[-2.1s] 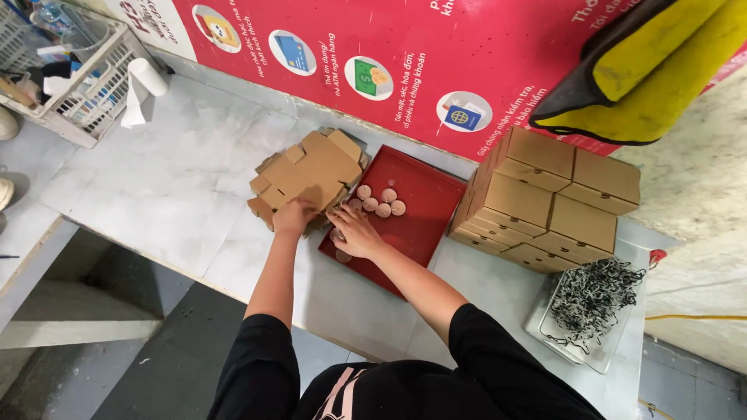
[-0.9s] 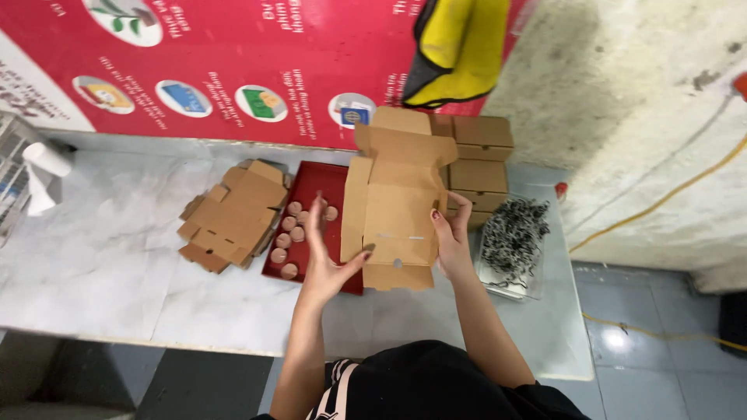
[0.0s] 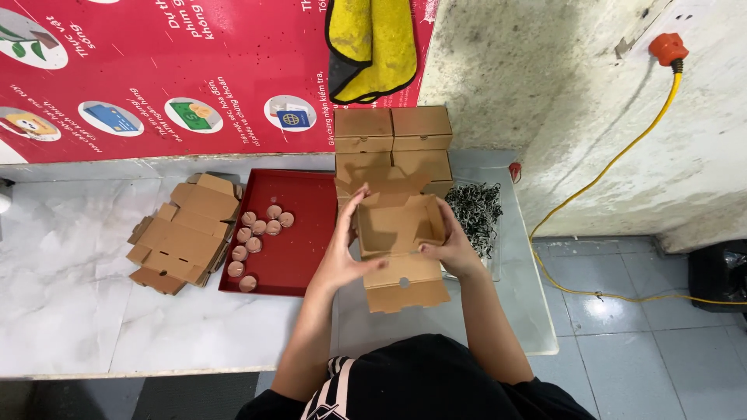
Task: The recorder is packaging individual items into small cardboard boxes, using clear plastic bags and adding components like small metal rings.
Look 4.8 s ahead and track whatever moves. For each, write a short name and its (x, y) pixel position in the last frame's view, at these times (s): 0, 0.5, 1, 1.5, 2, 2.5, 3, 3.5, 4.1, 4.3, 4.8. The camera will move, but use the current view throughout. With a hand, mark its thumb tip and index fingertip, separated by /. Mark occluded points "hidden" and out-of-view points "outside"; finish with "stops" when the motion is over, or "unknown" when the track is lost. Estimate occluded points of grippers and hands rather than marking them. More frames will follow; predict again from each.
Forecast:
brown cardboard box: (399, 228) (399, 214) (402, 186) (401, 192) (399, 228) (359, 243) (364, 247) stops
clump of black and white shredded paper: hidden hidden hidden hidden hidden hidden hidden (468, 235) (434, 214) (407, 212) (369, 243)
left hand: (390, 260)/(360, 192) (392, 268)/(387, 223) (383, 224)/(370, 198) (370, 234)/(363, 196) (368, 226)/(381, 227) (338, 246)/(343, 243) (345, 248)/(311, 241) (458, 231)/(459, 222) (430, 205)/(430, 201) (396, 206)/(396, 202) (358, 240)/(358, 233)
right hand: (421, 251)/(429, 198) (442, 225)/(430, 190) (422, 223)/(435, 188) (413, 226)/(428, 195) (426, 223)/(423, 220) (461, 220)/(459, 217) (476, 233)/(478, 225) (475, 232)/(479, 217) (460, 237)/(463, 229) (462, 238)/(463, 229) (381, 269)/(380, 228)

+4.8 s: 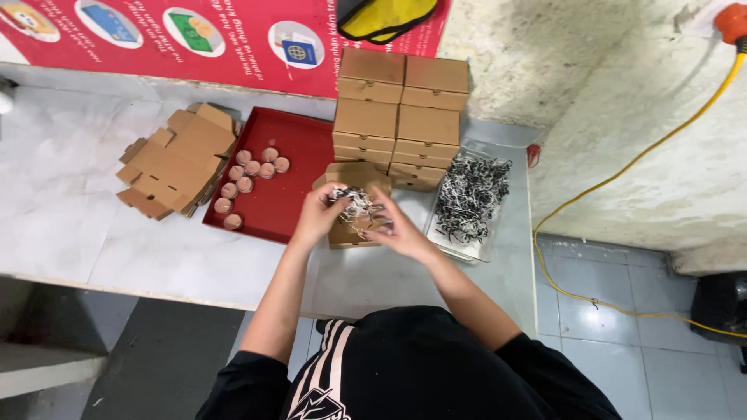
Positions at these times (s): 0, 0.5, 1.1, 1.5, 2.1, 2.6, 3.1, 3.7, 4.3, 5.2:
clump of black and white shredded paper: (357, 204) (345, 209) (350, 222) (352, 225) (351, 225) (348, 223) (356, 227) (362, 224) (370, 223) (346, 226)
left hand: (347, 198)/(347, 192) (333, 211)/(341, 198) (340, 229)/(350, 212) (335, 223)/(337, 210) (335, 221)/(335, 218) (369, 250)/(358, 234) (360, 240)/(338, 215) (362, 240)/(357, 225) (391, 240)/(351, 201) (403, 216)/(389, 186)
right hand: (366, 234)/(372, 191) (358, 211)/(353, 185) (357, 229)/(354, 201) (365, 228)/(363, 213) (369, 226)/(364, 222) (372, 226)/(355, 216) (370, 221)/(365, 206) (402, 210)/(392, 198) (447, 216)/(452, 194) (476, 193)/(471, 190)

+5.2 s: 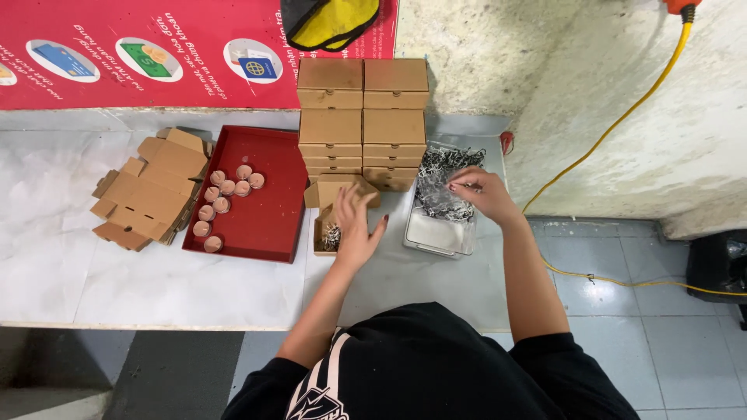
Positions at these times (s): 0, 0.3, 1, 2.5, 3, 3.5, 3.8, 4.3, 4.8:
small clear plastic bag: (441, 192) (420, 194) (312, 213) (192, 174) (262, 202) (312, 197) (332, 193) (345, 204) (343, 236)
round pink tealight candle: (257, 180) (257, 180) (257, 180) (260, 178) (239, 175) (312, 208) (338, 193) (353, 207) (347, 238)
left hand: (384, 219)/(367, 191) (394, 204)/(392, 174) (300, 211)/(299, 202) (187, 187)/(186, 186) (254, 210)/(257, 201) (288, 198)/(292, 192) (299, 194)/(301, 189) (314, 207)/(308, 195) (323, 233)/(314, 226)
right hand: (453, 189)/(449, 186) (425, 198)/(424, 196) (317, 216)/(310, 188) (261, 190)/(269, 177) (265, 180)/(256, 162) (321, 180)/(319, 160) (367, 205)/(363, 202) (376, 206)/(373, 203) (362, 236)/(374, 232)

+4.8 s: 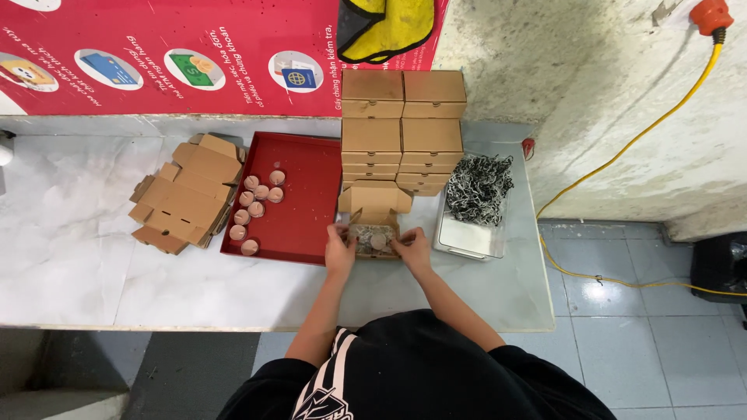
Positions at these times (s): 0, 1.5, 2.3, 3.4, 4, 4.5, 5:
brown cardboard box: (375, 223) (401, 187) (396, 191) (375, 170) (366, 131) (358, 117) (358, 117)
clump of black and white shredded paper: (366, 241) (381, 204) (374, 194) hidden hidden hidden hidden
small clear plastic bag: (373, 239) (395, 203) (390, 195) hidden hidden hidden hidden
round pink tealight candle: (379, 241) (405, 206) (399, 192) hidden hidden hidden hidden
left hand: (355, 237)/(346, 230) (385, 232)/(340, 172) (376, 212)/(355, 168) (344, 187)/(336, 159) (343, 140)/(332, 122) (309, 174)/(303, 159) (210, 218)/(207, 213)
right hand: (393, 239)/(403, 236) (456, 184)/(441, 172) (451, 192)/(429, 156) (382, 204)/(401, 157) (377, 158)/(393, 125) (360, 173)/(369, 149) (244, 237)/(229, 212)

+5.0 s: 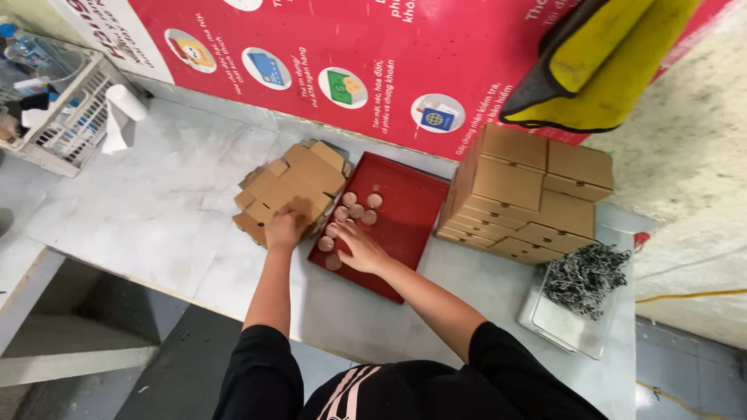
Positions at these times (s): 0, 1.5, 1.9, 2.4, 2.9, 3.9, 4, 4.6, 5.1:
brown cardboard box: (292, 190) (534, 259) (572, 293) (582, 299) (586, 266) (543, 251) (538, 274) (504, 282) (493, 272)
left hand: (305, 220)/(302, 214) (505, 304)/(476, 212) (527, 307)/(524, 228) (507, 368)/(534, 242) (518, 292)/(525, 263) (498, 264)/(500, 267) (497, 263)/(490, 242) (476, 256)/(477, 254) (468, 259)/(472, 255)
right hand: (338, 252)/(331, 224) (520, 315)/(533, 268) (556, 348)/(584, 263) (568, 317)/(589, 258) (659, 332)/(602, 255) (576, 278)/(571, 279) (576, 278)/(588, 262) (536, 273)/(526, 262) (525, 269)/(512, 264)

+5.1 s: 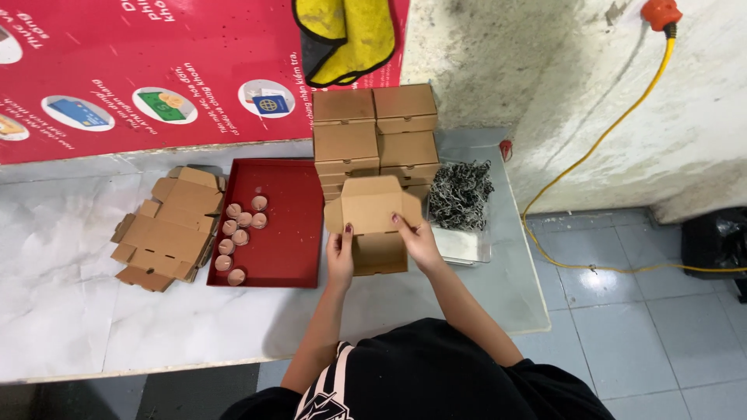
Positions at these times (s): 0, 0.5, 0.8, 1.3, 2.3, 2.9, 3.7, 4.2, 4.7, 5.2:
brown cardboard box: (376, 229) (357, 233) (363, 238) stops
clump of black and white shredded paper: hidden hidden hidden (490, 195) (356, 221) (364, 244) (369, 264) (363, 256) (367, 255) (361, 259)
left hand: (346, 227)/(353, 221) (338, 238)/(324, 229) (350, 244)/(325, 234) (480, 207)/(487, 182) (355, 213)/(357, 205) (363, 244)/(364, 228) (353, 260)/(354, 249) (394, 277)/(384, 268) (381, 275)/(377, 266) (419, 254)/(412, 234)
right hand: (398, 215)/(390, 215) (472, 188)/(481, 177) (462, 181)/(466, 174) (487, 196)/(489, 185) (451, 217)/(456, 181) (381, 259)/(376, 221) (394, 249)/(381, 248) (448, 227)/(445, 227) (447, 238)/(443, 204) (462, 230)/(462, 214)

